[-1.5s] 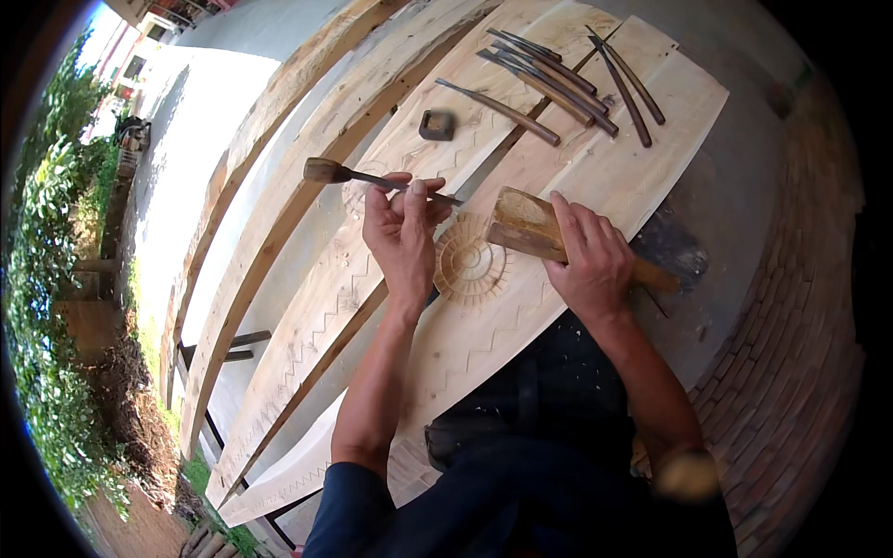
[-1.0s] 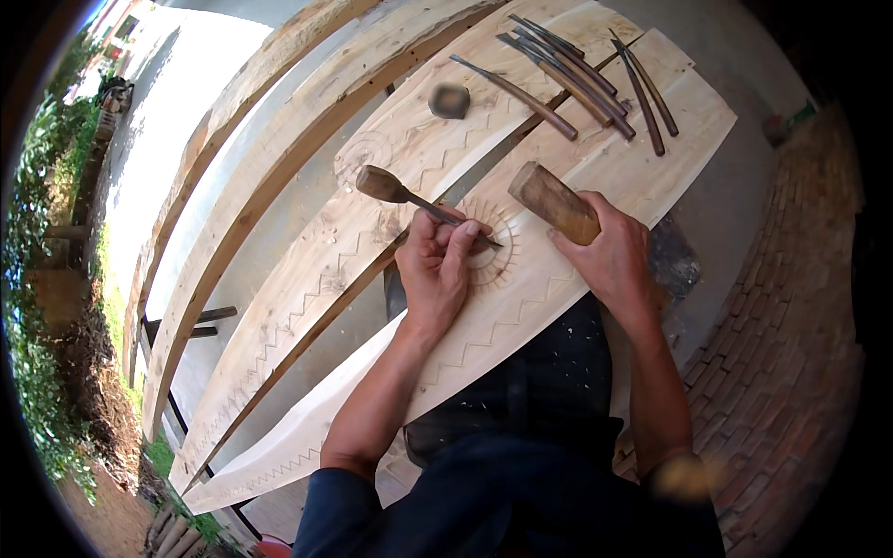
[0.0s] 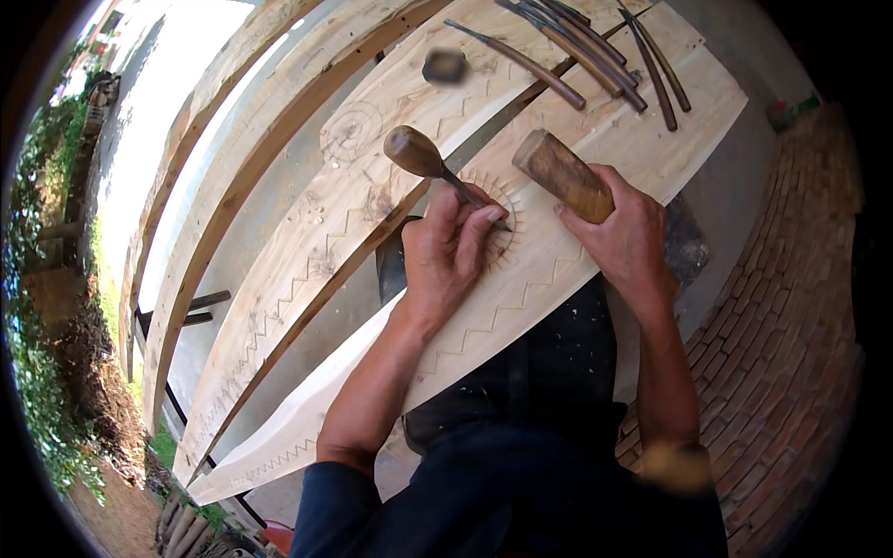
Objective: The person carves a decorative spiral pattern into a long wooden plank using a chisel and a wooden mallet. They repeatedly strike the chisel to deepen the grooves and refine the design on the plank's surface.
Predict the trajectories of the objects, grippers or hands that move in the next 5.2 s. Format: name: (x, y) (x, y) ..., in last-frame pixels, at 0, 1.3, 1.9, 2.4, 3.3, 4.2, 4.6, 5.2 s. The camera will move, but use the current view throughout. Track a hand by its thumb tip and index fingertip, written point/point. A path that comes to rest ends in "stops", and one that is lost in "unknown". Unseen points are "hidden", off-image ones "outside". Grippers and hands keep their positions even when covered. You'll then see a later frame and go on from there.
chisel with bulbous wooden handle: (445, 173) (495, 176) (495, 183) (485, 181) (429, 164) (451, 166) (475, 175) (486, 190)
wooden mallet: (573, 186) (578, 101) (600, 70) (673, 50) (588, 113) (579, 118) (587, 67) (554, 121)
left hand: (486, 208)/(482, 202) (517, 217)/(494, 215) (513, 220)/(490, 218) (513, 218)/(488, 218) (482, 191)/(478, 190) (494, 201)/(484, 198) (506, 206)/(486, 206) (504, 208)/(482, 211)
right hand: (565, 207)/(586, 172) (557, 141)/(585, 81) (570, 104)/(592, 2) (580, 56)/outside (580, 144)/(592, 54) (572, 147)/(574, 61) (589, 97)/(592, 14) (585, 85)/(506, 37)

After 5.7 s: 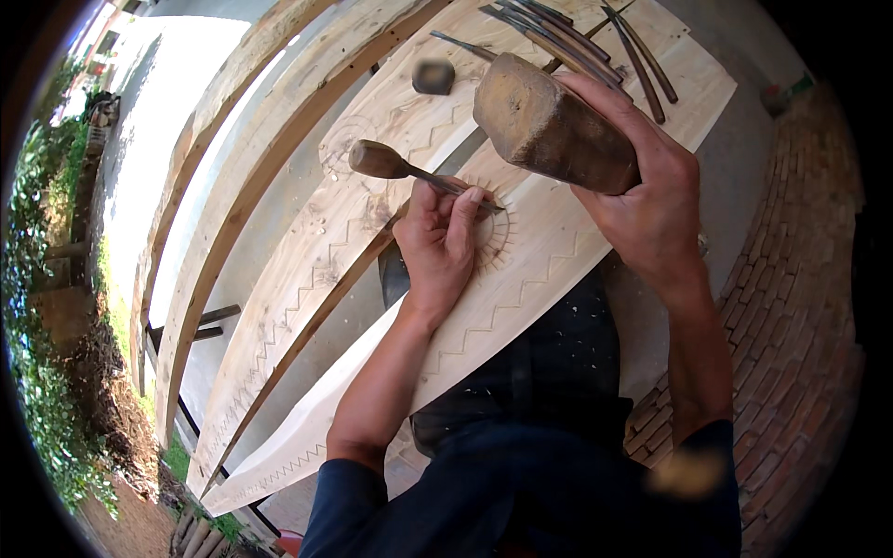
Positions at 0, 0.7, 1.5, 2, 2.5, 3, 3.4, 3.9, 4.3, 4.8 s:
chisel with bulbous wooden handle: (417, 173) (426, 175) (446, 179) (450, 177) (360, 193) (355, 189) (380, 181) (404, 169) (410, 168) (442, 173)
wooden mallet: (572, 137) (568, 137) (555, 123) (528, 77) (573, 114) (586, 181) stops
left hand: (470, 188)/(467, 188) (474, 193)/(469, 192) (488, 201)/(473, 205) (491, 197)/(469, 210) (416, 186)/(414, 183) (407, 183)/(405, 184) (433, 192)/(434, 190) (456, 192)/(455, 190) (460, 194)/(459, 193) (478, 203)/(467, 200)
right hand: (570, 160)/(568, 75) (560, 159)/(563, 79) (564, 146)/(555, 63) (554, 55)/outside (584, 134)/(580, 59) (579, 195)/(585, 132) stops

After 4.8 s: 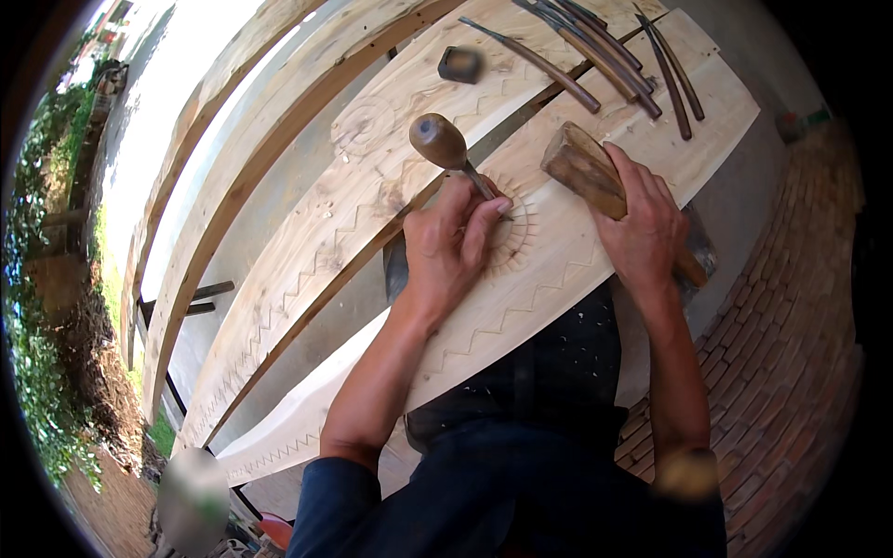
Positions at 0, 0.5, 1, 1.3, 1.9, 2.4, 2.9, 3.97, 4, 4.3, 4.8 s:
chisel with bulbous wooden handle: (463, 165) (387, 175) (380, 194) (396, 184) (414, 187) (431, 195) (448, 186) (461, 189) (465, 191) (496, 238) (424, 165)
wooden mallet: (606, 187) (599, 192) (599, 193) (600, 193) (601, 190) (599, 190) (602, 189) (590, 159) (605, 169) (623, 205) (626, 203)
left hand: (497, 200)/(486, 195) (442, 195)/(446, 184) (436, 224)/(427, 208) (438, 211)/(443, 200) (439, 215)/(451, 205) (445, 216)/(455, 207) (452, 215)/(459, 211) (468, 218)/(463, 207) (467, 220)/(463, 208) (476, 233)/(485, 222) (444, 198)/(454, 188)
right hand: (601, 204)/(610, 143) (597, 211)/(606, 147) (608, 208)/(609, 149) (606, 207)/(611, 148) (605, 207)/(611, 147) (604, 205)/(611, 146) (602, 205)/(610, 146) (627, 174)/(593, 77) (630, 172)/(610, 77) (613, 214)/(644, 137) (600, 221)/(640, 148)

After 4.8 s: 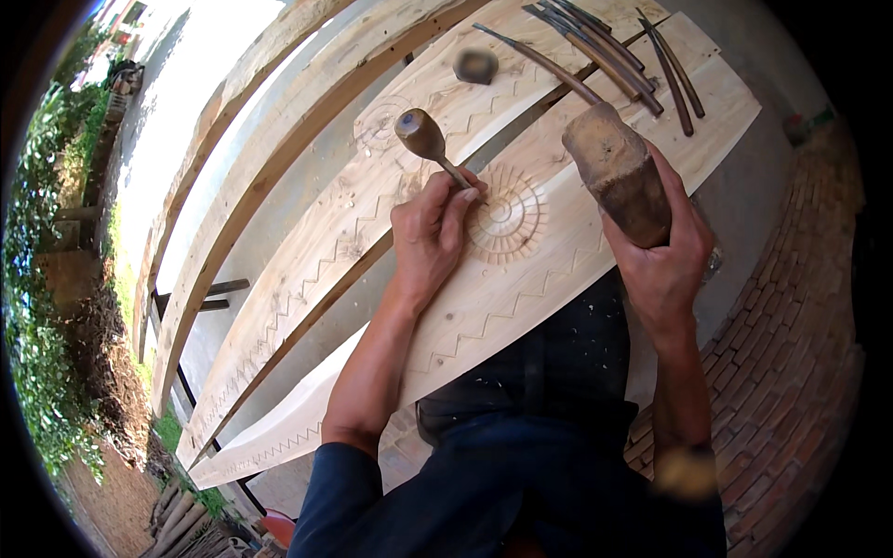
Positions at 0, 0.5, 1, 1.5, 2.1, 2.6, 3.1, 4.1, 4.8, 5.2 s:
chisel with bulbous wooden handle: (441, 159) (460, 163) (483, 177) (493, 187) (422, 164) (434, 167) (449, 162) (411, 164) (412, 202) (405, 202)
wooden mallet: (628, 188) (618, 187) (631, 142) (587, 146) (620, 174) (613, 175) (637, 122) (642, 156) (615, 189) (617, 193)
left hand: (460, 189)/(470, 180) (470, 193)/(478, 187) (479, 200)/(477, 199) (477, 205)/(482, 197) (462, 186)/(470, 172) (466, 189)/(477, 182) (465, 189)/(480, 185) (457, 186)/(464, 171) (466, 199)/(462, 182) (472, 206)/(460, 191)
right hand: (605, 208)/(638, 136) (600, 213)/(625, 135) (598, 168)/(639, 81) (616, 160)/(584, 81) (610, 192)/(636, 118) (603, 192)/(624, 117) (613, 149)/(658, 67) (622, 178)/(652, 118) (603, 211)/(617, 157) (601, 215)/(622, 161)

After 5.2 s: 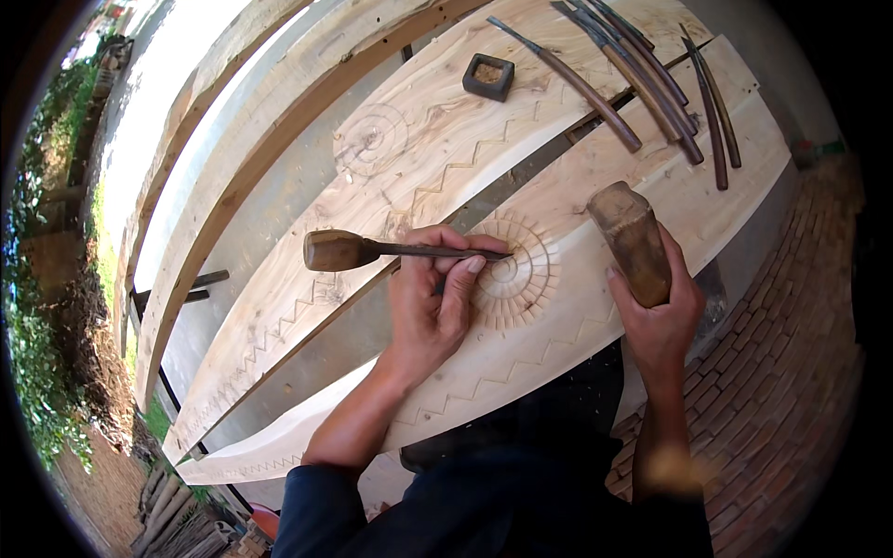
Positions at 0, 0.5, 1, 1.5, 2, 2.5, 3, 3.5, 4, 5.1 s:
chisel with bulbous wooden handle: (393, 250) (402, 242) (419, 232) (460, 205) (476, 198) (512, 273) (420, 200) (424, 202) (444, 214) (406, 219)
wooden mallet: (636, 251) (637, 250) (629, 247) (574, 111) (621, 89) (630, 177) (612, 199) (605, 204) (605, 198) (605, 222)
left hand: (472, 257)/(459, 240) (478, 261)/(467, 244) (484, 260)/(483, 243) (493, 249)/(504, 238) (494, 249)/(502, 248) (509, 269)/(517, 260) (485, 238)/(488, 227) (491, 236)/(492, 228) (498, 245)/(499, 239) (473, 233)/(471, 216)
right hand: (614, 272)/(648, 216) (617, 275)/(646, 217) (612, 271)/(640, 215) (607, 87)/(555, 18) (626, 98)/outside (607, 211)/(642, 126) (601, 232)/(622, 166) (594, 233)/(611, 166) (598, 226)/(615, 149) (621, 219)/(619, 136)

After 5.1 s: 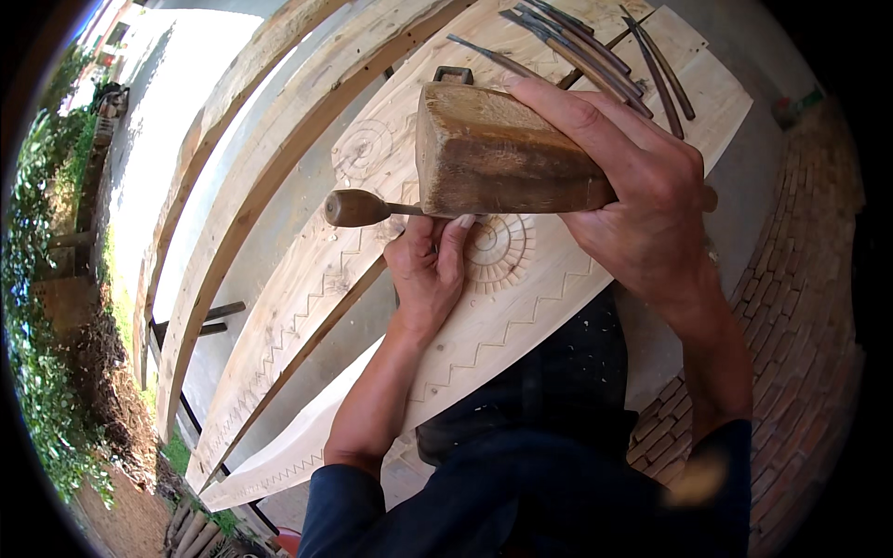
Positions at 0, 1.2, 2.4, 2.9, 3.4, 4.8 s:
chisel with bulbous wooden handle: (398, 209) (397, 198) (443, 266) (381, 213) (395, 215) hidden
wooden mallet: (537, 158) (524, 169) (504, 159) (560, 163) (550, 164) (539, 180)
left hand: (456, 214)/(453, 201) (461, 214)/(467, 208) (474, 235)/(469, 225) (441, 211)/(442, 205) (455, 217)/(454, 211) (464, 232)/(473, 215)
right hand: (561, 162)/(516, 84) (543, 170)/(495, 100) (517, 134)/(468, 77) (587, 170)/(547, 97) (582, 176)/(534, 103) (542, 165)/(484, 99)

